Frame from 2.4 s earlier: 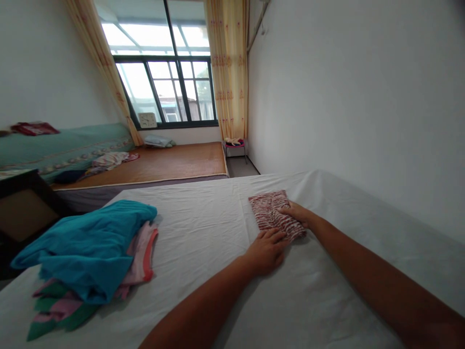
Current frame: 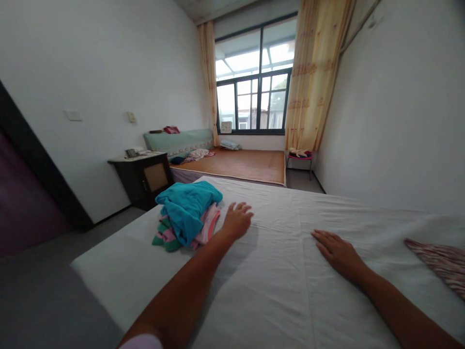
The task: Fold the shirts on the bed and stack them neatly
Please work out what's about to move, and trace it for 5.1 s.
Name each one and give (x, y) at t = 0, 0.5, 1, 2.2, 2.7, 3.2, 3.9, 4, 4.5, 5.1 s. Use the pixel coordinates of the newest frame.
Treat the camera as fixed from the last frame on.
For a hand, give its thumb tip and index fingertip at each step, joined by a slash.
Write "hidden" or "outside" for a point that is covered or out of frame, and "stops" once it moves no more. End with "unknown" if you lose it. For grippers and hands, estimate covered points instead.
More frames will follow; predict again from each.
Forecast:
pink T-shirt with coral collar: (209, 223) (209, 223) (215, 221) (305, 237) (307, 237) (297, 256) (305, 251) (305, 250) (315, 233) (308, 230)
left hand: (250, 218)/(256, 217) (191, 196)/(192, 188) (224, 209)/(220, 213) (252, 202)/(257, 201) (277, 235)/(278, 238) (252, 225)/(251, 224) (259, 225)/(260, 222) (258, 232)/(261, 226) (258, 209)/(254, 197) (267, 218)/(270, 216)
right hand: (320, 246)/(311, 234) (319, 246)/(312, 235) (319, 245)/(311, 234) (358, 225)/(359, 227) (346, 234)/(340, 230) (341, 234)/(336, 231) (347, 237)/(341, 230) (338, 254)/(329, 239) (343, 193)/(340, 183) (361, 244)/(356, 236)

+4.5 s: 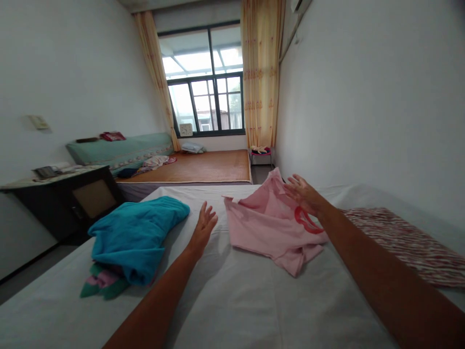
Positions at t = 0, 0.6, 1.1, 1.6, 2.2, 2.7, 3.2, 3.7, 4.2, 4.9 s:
pink T-shirt with coral collar: (275, 225) (271, 223) (277, 256) (273, 254) (272, 257) (263, 250) (263, 252) (263, 244) (270, 251) (275, 248)
left hand: (217, 216)/(214, 203) (229, 223)/(233, 220) (230, 269)/(236, 272) (220, 237)/(221, 227) (227, 225)/(231, 212) (220, 212)/(219, 206) (226, 208)/(228, 207) (223, 202)/(228, 200) (224, 234)/(232, 230) (269, 302)/(284, 278)
right hand: (290, 184)/(288, 175) (309, 225)/(305, 219) (332, 246)/(337, 253) (307, 229)/(303, 227) (315, 224)/(308, 216) (307, 206)/(304, 208) (280, 197)/(283, 199) (287, 192)/(284, 193) (304, 227)/(295, 223) (307, 242)/(307, 244)

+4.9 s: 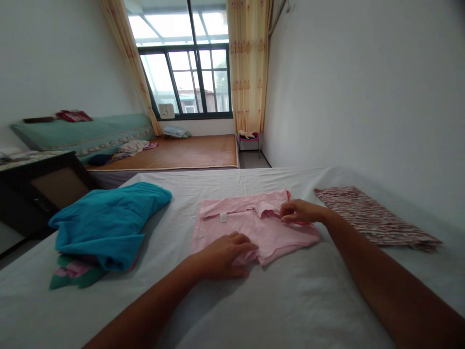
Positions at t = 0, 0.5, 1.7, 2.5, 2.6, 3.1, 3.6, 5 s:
pink T-shirt with coral collar: (254, 227) (248, 218) (247, 229) (252, 213) (252, 213) (248, 215) (246, 214) (240, 220)
left hand: (246, 274)/(262, 252) (232, 225)/(236, 224) (201, 266)/(206, 265) (202, 215)/(202, 202) (202, 215)/(206, 203) (201, 217)/(203, 208) (206, 209)/(203, 210) (190, 206)/(192, 203)
right hand: (284, 220)/(284, 221) (281, 249)/(275, 235) (281, 250)/(276, 248) (285, 198)/(293, 200) (281, 200)/(289, 202) (283, 210)/(284, 210) (283, 210)/(284, 210) (277, 210)/(277, 205)

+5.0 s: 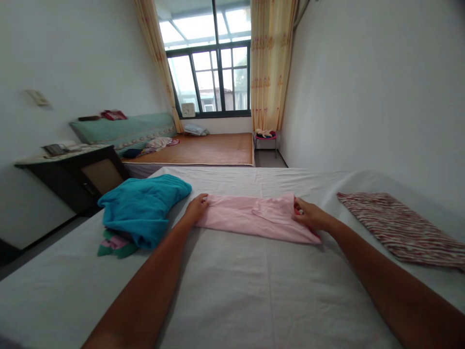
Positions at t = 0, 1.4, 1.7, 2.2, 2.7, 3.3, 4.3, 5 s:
pink T-shirt with coral collar: (254, 216) (254, 217) (269, 217) (270, 216) (268, 218) (243, 213) (273, 213) (234, 216)
left hand: (208, 199)/(209, 196) (213, 199)/(214, 192) (244, 211)/(249, 194) (251, 218)/(254, 211) (234, 210)/(236, 199) (207, 203)/(211, 193) (263, 219)/(267, 213) (257, 250)/(267, 233)
right hand: (294, 210)/(294, 205) (270, 230)/(262, 216) (273, 230)/(264, 218) (273, 229)/(264, 218) (277, 223)/(272, 221) (287, 209)/(282, 211) (282, 210)/(277, 209) (256, 203)/(251, 197)

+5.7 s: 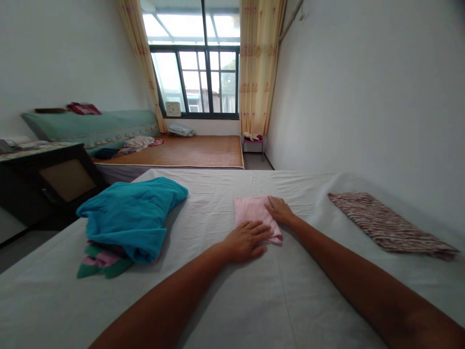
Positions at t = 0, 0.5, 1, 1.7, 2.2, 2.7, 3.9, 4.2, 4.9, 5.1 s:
pink T-shirt with coral collar: (256, 217) (263, 220) (332, 208) (387, 212) (404, 216) stops
turquoise polo shirt: (132, 214) (132, 214) (132, 214) (132, 214) (132, 214) (140, 214) (238, 214) (262, 218) (280, 226) (276, 242)
left hand: (267, 252)/(275, 235) (264, 249)/(276, 237) (261, 247)/(278, 242) (261, 243)/(276, 239) (241, 224)/(246, 222) (95, 220)/(87, 228) unknown
right hand: (265, 204)/(264, 200) (265, 213)/(263, 207) (310, 205)/(305, 199) (375, 201)/(372, 193) (285, 224)/(273, 216) (280, 231)/(269, 224) (303, 203)/(299, 195) (324, 198)/(323, 187) (304, 279)/(295, 277) (304, 262)/(297, 269)

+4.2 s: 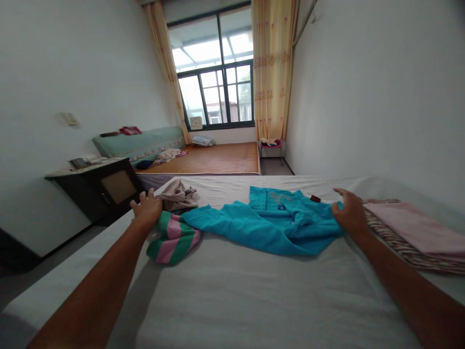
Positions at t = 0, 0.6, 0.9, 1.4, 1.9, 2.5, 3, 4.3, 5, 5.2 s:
turquoise polo shirt: (270, 222) (282, 230) (276, 244) (256, 256) (253, 247) (258, 243) (258, 247) (259, 232) (256, 231) (262, 231)
green and pink striped shirt: (173, 238) (173, 238) (173, 238) (173, 238) (173, 238) (178, 225) (174, 235) (169, 232) stops
beige garment: (174, 196) (174, 196) (174, 196) (174, 196) (174, 196) (174, 196) (162, 201) stops
right hand: (333, 203)/(332, 191) (294, 279)/(287, 277) (293, 262)/(290, 269) (304, 200)/(306, 194) (311, 192)/(310, 189) (326, 200)/(328, 194) (335, 211)/(336, 211) (326, 211)/(319, 208) (354, 241)/(342, 235) (365, 240)/(372, 255)

